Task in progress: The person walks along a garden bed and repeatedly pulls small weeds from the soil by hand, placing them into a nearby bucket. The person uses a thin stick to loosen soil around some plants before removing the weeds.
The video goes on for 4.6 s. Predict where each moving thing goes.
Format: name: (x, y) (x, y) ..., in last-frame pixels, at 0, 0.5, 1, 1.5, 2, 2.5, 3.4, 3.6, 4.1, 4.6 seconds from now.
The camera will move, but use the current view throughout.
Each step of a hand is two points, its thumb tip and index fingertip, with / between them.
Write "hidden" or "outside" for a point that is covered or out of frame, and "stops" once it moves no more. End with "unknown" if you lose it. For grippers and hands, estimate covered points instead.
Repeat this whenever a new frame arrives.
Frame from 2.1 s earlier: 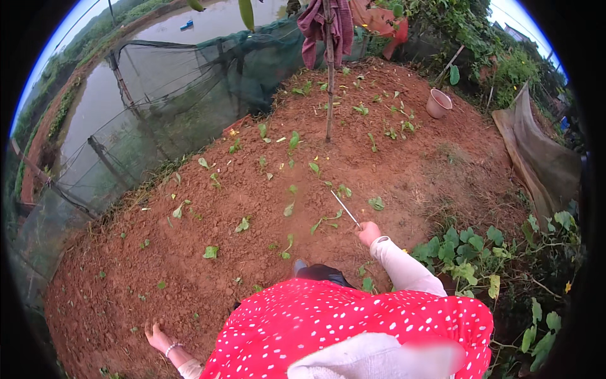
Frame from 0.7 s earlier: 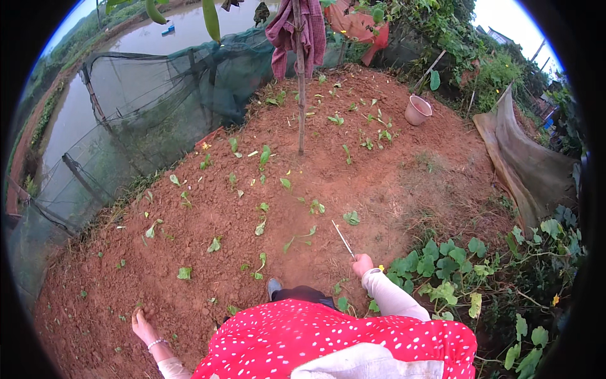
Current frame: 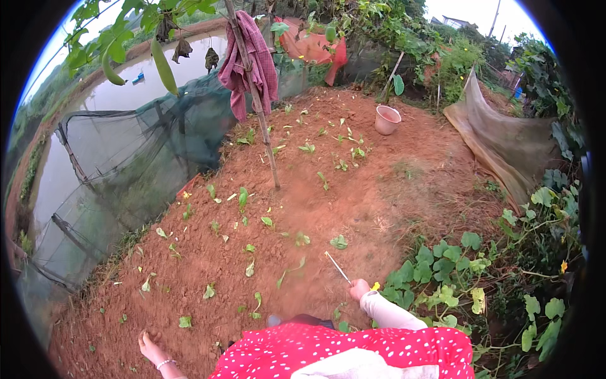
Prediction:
thin metal stick: (338, 268) (344, 268) (348, 279) (361, 291) (347, 267) (355, 276) (377, 293) (379, 287) (388, 288) (449, 274)
left hand: (143, 333)/(143, 330) (140, 326)/(142, 324) (152, 310)/(148, 306) (159, 292)/(160, 291) (170, 286)/(168, 284) (151, 309)/(152, 315) (171, 287)/(167, 284) (176, 274)/(175, 269) (212, 245)/(209, 241) (237, 211)/(237, 209)
right hand: (346, 289)/(347, 289) (351, 287)/(352, 288) (354, 299)/(355, 300) (365, 314)/(365, 316) (356, 288)/(354, 294) (354, 301)/(356, 301) (371, 318)/(370, 317) (375, 314)/(372, 309) (380, 312)/(380, 307) (433, 292)/(446, 287)

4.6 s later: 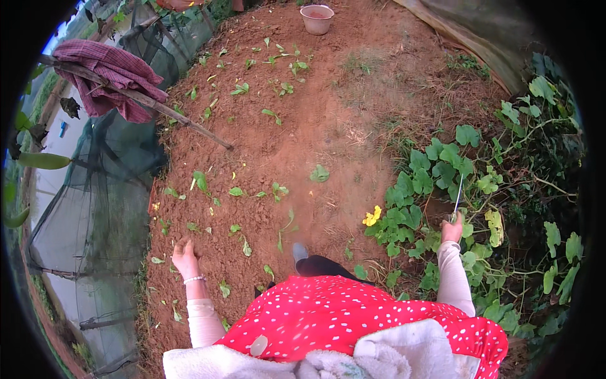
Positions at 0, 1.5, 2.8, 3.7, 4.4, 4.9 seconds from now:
thin metal stick: (458, 196) (392, 100) (298, 33) (421, 103) (385, 47) (393, 65)
left hand: (191, 240)/(189, 237) (240, 92)/(237, 97) (300, 29)/(299, 31) (266, 43)/(263, 42) (238, 42)/(236, 45) (266, 12)/(265, 13)
right hand: (444, 222)/(458, 212) (394, 118)/(394, 120) (321, 39)/(323, 41) (421, 118)/(421, 116) (384, 58)/(386, 58) (386, 73)/(389, 74)

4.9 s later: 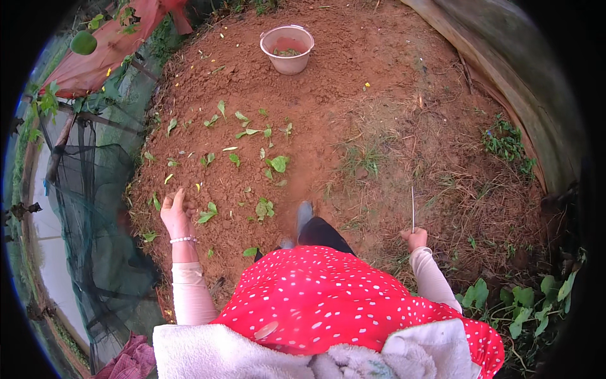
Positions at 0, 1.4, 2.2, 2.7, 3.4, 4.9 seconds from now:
thin metal stick: (413, 208) (393, 70) (395, 78) (396, 68) (384, 48) (372, 73)
left hand: (179, 191)/(178, 194) (210, 144)/(208, 146) (213, 118)/(213, 120) (236, 46)/(233, 48) (233, 41)/(232, 41) (269, 63)/(264, 70)
right hand: (401, 231)/(404, 232) (394, 93)/(394, 92) (395, 95)/(395, 96) (397, 80)/(397, 81) (385, 58)/(385, 59) (359, 78)/(358, 80)

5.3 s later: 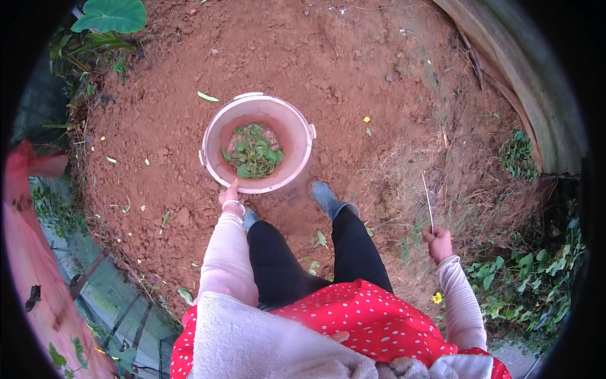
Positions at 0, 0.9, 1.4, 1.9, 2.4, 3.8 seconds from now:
thin metal stick: (429, 204) (421, 125) (461, 121) (451, 142) (439, 126) (344, 91)
pink plastic bucket: (258, 143) (302, 149) (308, 113) (263, 134) (228, 146) (230, 172)
small bunch of green seedlings: hidden hidden hidden (243, 92) (219, 107) (207, 137)
left hand: (239, 178)/(234, 183) (196, 189)/(197, 156) (222, 117)/(210, 85) (239, 119)/(236, 116) (213, 129)/(205, 120) (147, 126)/(163, 122)
right hand: (423, 232)/(423, 233) (390, 177)/(388, 169) (423, 168)/(420, 161) (408, 184)/(404, 174) (397, 185)/(391, 174) (347, 173)/(340, 161)

